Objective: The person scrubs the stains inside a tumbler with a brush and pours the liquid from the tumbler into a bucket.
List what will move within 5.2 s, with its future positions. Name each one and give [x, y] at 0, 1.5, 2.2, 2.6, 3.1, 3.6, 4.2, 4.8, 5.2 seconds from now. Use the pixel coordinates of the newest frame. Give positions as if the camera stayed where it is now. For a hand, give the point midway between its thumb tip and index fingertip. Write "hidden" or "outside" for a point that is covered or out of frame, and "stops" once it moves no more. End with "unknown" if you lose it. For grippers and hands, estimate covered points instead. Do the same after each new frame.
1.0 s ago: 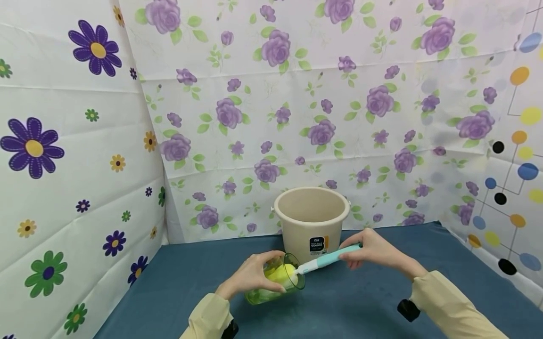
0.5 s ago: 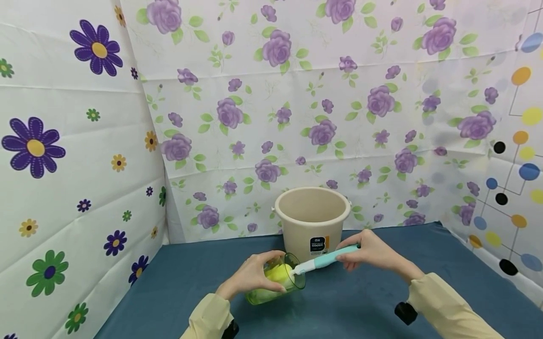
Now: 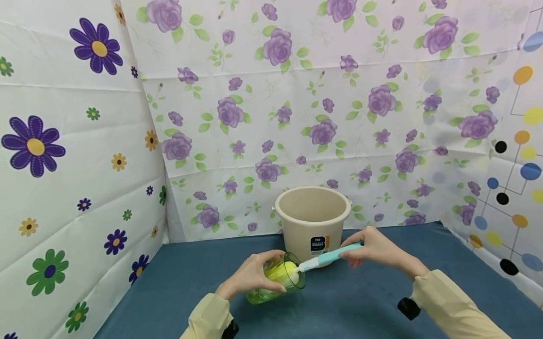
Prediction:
yellow sponge brush with teal handle: [314, 263] [322, 261] [328, 257] [328, 258] [326, 252] [329, 256] [320, 261] [310, 266] [308, 264]
right hand: [335, 251] [348, 247] [355, 244] [355, 245] [354, 240] [355, 244] [345, 245] [332, 252] [331, 250]

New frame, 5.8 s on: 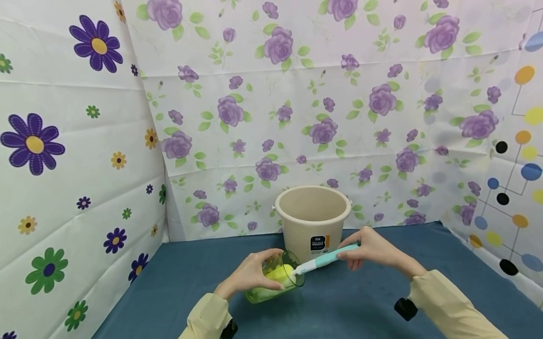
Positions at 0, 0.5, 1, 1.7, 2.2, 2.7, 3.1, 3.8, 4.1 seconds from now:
yellow sponge brush with teal handle: [311, 266] [315, 259] [318, 261] [322, 255] [322, 261] [317, 259] [318, 258] [315, 259] [319, 257]
right hand: [333, 251] [337, 246] [341, 248] [346, 242] [348, 249] [341, 247] stops

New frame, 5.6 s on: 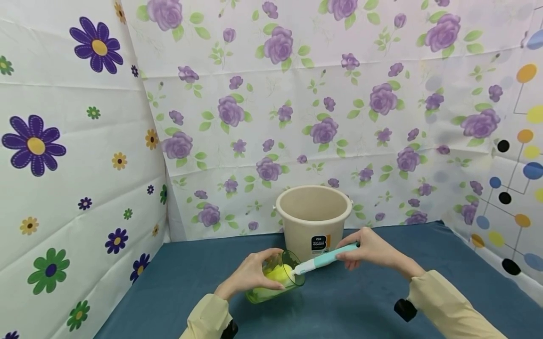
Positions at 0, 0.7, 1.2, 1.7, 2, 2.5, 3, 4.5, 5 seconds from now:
yellow sponge brush with teal handle: [310, 265] [317, 258] [319, 258] [324, 253] [325, 258] [322, 255] [325, 253] [329, 255] [333, 255]
right hand: [332, 252] [340, 246] [343, 244] [349, 241] [350, 244] [348, 242] [350, 242] [355, 242] [360, 242]

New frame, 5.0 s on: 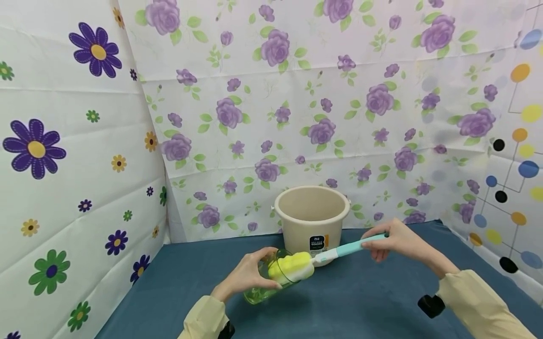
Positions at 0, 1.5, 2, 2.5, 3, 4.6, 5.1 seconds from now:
green transparent tumbler: [271, 277] [257, 277] [254, 277] stops
yellow sponge brush with teal handle: [330, 254] [353, 232] [386, 223] [413, 215] [417, 232] hidden [393, 270]
left hand: [276, 263] [256, 257] [251, 258] [250, 258] [250, 258] [246, 259] [246, 259]
right hand: [357, 241] [386, 232] [421, 229] [451, 229] [440, 241] unknown

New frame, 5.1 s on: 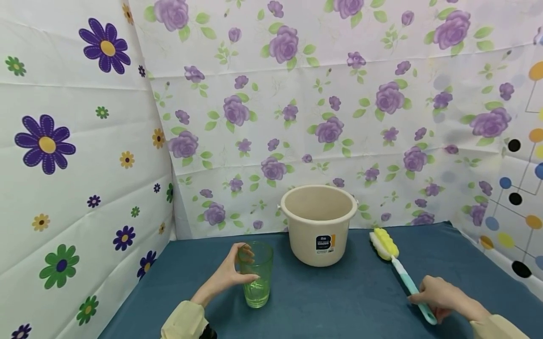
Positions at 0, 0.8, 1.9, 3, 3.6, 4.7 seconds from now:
green transparent tumbler: [256, 275] [254, 276] [254, 276] [254, 275] [261, 253] [271, 207]
left hand: [252, 258] [248, 260] [248, 262] [248, 262] [257, 237] [273, 191]
right hand: [410, 300] [406, 295] [357, 202] [343, 198] stops

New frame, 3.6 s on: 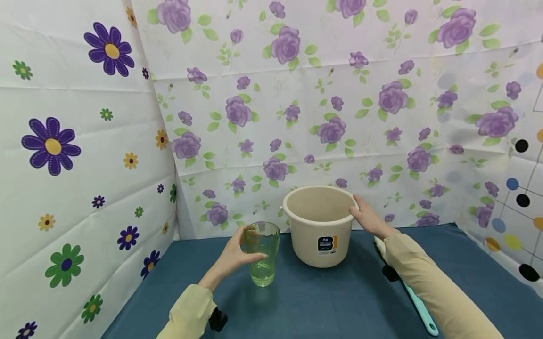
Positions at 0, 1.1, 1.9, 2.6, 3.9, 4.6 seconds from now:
green transparent tumbler: [262, 253] [272, 208] [270, 193] [278, 181] [269, 214] [274, 249]
left hand: [259, 238] [275, 192] [285, 187] [294, 181] [269, 200] [269, 234]

